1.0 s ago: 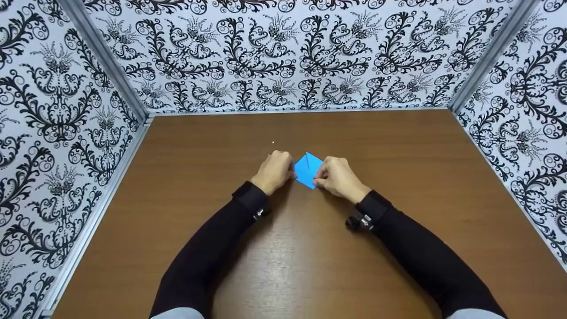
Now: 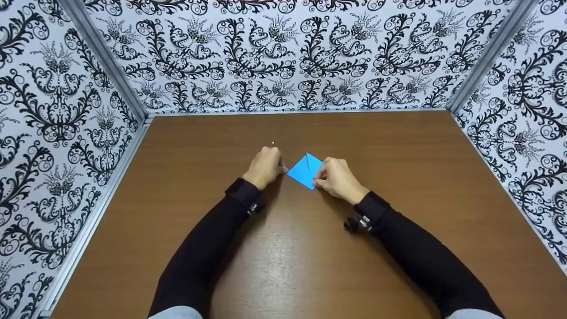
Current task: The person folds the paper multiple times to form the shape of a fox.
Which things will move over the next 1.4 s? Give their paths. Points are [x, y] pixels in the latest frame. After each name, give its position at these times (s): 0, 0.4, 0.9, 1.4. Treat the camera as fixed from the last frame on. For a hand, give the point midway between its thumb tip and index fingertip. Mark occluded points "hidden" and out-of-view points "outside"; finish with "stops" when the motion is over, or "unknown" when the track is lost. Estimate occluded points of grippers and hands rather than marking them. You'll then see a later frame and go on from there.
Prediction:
left hand: [288, 171] [285, 171] [283, 169] [275, 166]

